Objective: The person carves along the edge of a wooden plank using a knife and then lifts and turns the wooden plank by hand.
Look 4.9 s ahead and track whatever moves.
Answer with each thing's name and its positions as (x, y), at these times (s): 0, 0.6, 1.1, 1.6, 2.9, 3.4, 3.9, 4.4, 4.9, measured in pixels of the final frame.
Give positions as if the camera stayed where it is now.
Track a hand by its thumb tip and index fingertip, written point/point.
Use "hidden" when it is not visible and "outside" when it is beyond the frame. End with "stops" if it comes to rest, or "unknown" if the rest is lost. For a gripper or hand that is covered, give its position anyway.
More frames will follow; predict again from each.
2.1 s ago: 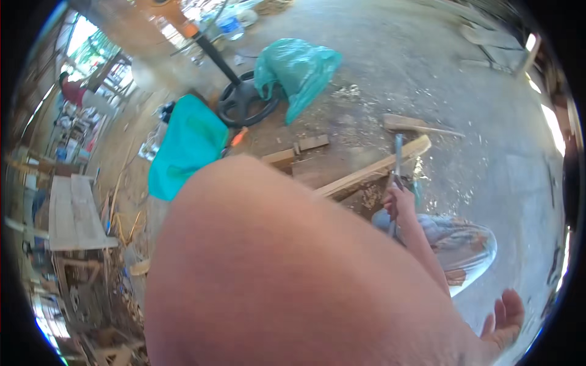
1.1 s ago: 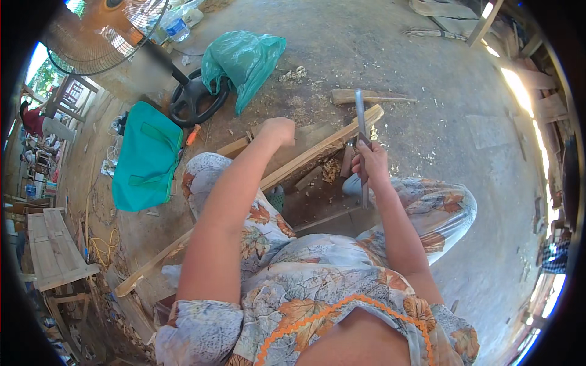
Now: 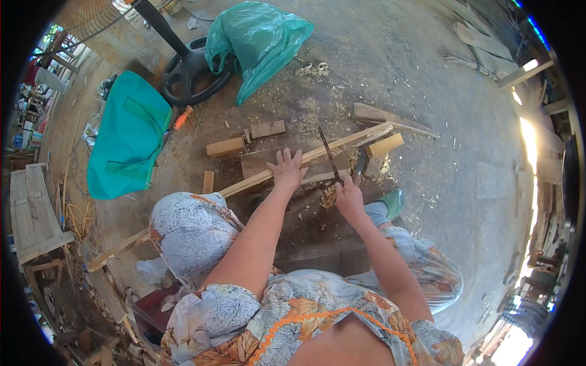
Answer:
long metal knife: (333, 165) (325, 168) (324, 167) (325, 170) stops
right hand: (338, 184)/(342, 184) (332, 183)/(338, 183) (331, 185)/(336, 184) (330, 187)/(335, 187) (330, 195)/(333, 193) (331, 197)/(335, 196) (330, 196)/(334, 194) (332, 201)/(336, 199) (329, 198)/(333, 192)

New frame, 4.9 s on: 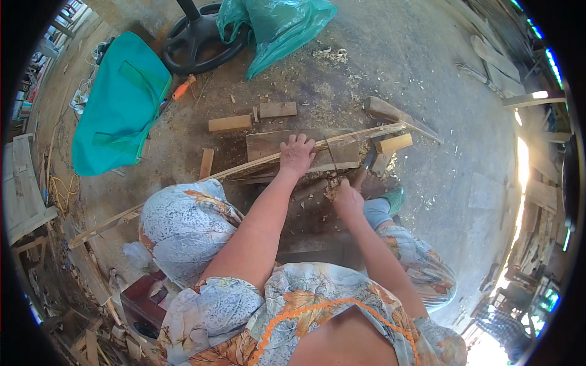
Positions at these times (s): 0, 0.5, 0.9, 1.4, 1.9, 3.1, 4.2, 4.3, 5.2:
long metal knife: (334, 166) (335, 161) (329, 145) (330, 144) (329, 142) (329, 142) (328, 152) (333, 160) (332, 169)
right hand: (337, 190)/(341, 185) (337, 185)/(339, 181) (334, 164)/(336, 162) (333, 163)/(335, 161) (334, 162)/(336, 160) (334, 166)/(336, 163) (335, 169)/(336, 166) (336, 182)/(338, 178) (336, 190)/(339, 188)

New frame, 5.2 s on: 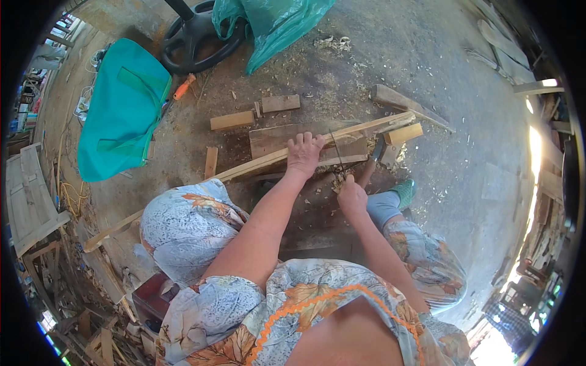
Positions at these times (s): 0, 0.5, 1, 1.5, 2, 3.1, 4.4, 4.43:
long metal knife: (341, 163) (343, 164) (343, 162) (339, 150) (344, 167) (343, 155) (344, 164) (344, 162)
left hand: (314, 148)/(318, 138) (312, 147)/(318, 136) (313, 146)/(319, 135) (327, 149)/(320, 137) (328, 147)/(319, 141) stops
right hand: (345, 185)/(348, 182) (347, 186)/(349, 183) (346, 183)/(349, 179) (343, 170)/(346, 166) (349, 192)/(351, 188) (347, 179)/(350, 176) (349, 183)/(352, 180) (350, 186)/(353, 183)

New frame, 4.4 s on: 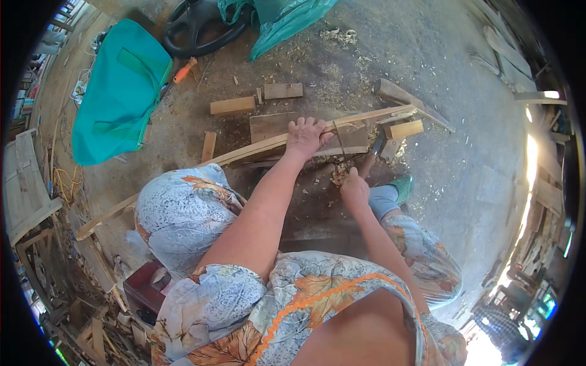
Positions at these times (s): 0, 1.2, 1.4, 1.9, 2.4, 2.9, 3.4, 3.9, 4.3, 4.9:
long metal knife: (343, 154) (343, 153) (343, 142) (346, 155) (345, 142) (342, 135) (346, 155) (346, 155) (344, 150) (346, 150)
right hand: (348, 178)/(351, 175) (346, 174)/(349, 171) (347, 160)/(350, 157) (349, 179)/(353, 177) (347, 164)/(350, 162) (347, 159)/(349, 157) (348, 178)/(352, 177) (347, 177)/(352, 177) (348, 170)/(352, 169) (348, 171)/(352, 170)

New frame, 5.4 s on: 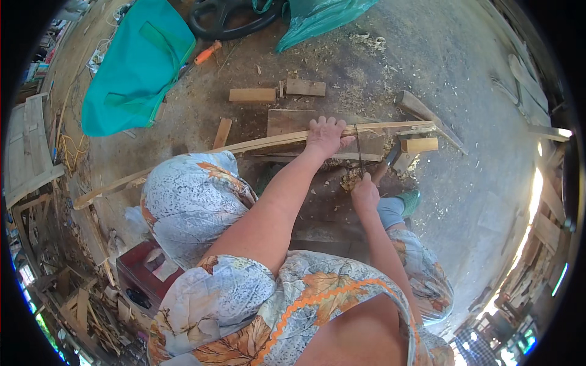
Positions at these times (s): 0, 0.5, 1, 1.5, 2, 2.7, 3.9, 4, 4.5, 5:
long wooden plank: (270, 141) (267, 144) (269, 142) (266, 143) (262, 142) (253, 143) (249, 145) (250, 142) stops
long metal knife: (361, 160) (359, 155) (361, 147) (360, 138) (361, 135) (367, 143) (366, 158) (368, 152) (369, 157) (367, 164)
right hand: (360, 180)/(364, 181) (359, 175)/(363, 176) (361, 166)/(365, 166) (360, 157)/(364, 157) (363, 152)/(365, 153) (365, 159)/(369, 159) (366, 171)/(370, 170) (368, 171)/(373, 169) (365, 176)/(372, 173) (365, 184)/(368, 179)

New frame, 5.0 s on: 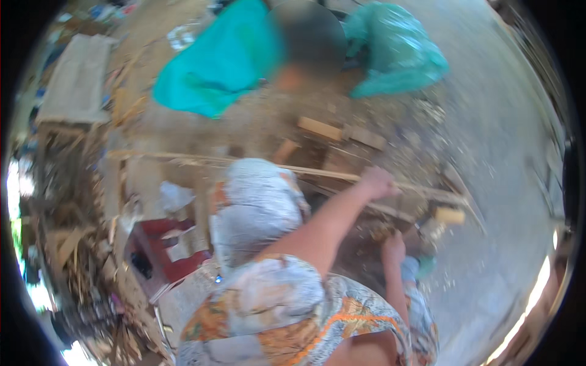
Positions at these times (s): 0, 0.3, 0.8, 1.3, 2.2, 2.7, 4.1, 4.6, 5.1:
long wooden plank: (307, 171) (326, 171) (324, 172) (333, 151) (350, 155) (338, 159) (332, 150) (323, 143) (317, 145)
long metal knife: (397, 220) (400, 200) (402, 251) (421, 247) (441, 202) (438, 195) (438, 187) (440, 180) (440, 190)
left hand: (398, 194)/(386, 185) (399, 190)/(388, 180) (391, 195)/(382, 178) (407, 176)/(399, 151) (415, 191)/(409, 161) (414, 193)/(409, 164) (411, 184)/(410, 161) (415, 170)/(413, 146) (413, 179)/(411, 158)
right hand: (390, 236)/(393, 233) (396, 216)/(398, 217) (396, 266)/(395, 268) (409, 263)/(406, 262) (430, 228)/(435, 231) (430, 224)/(436, 221) (428, 221)/(433, 215) (431, 213)/(435, 208) (434, 219)/(434, 215)

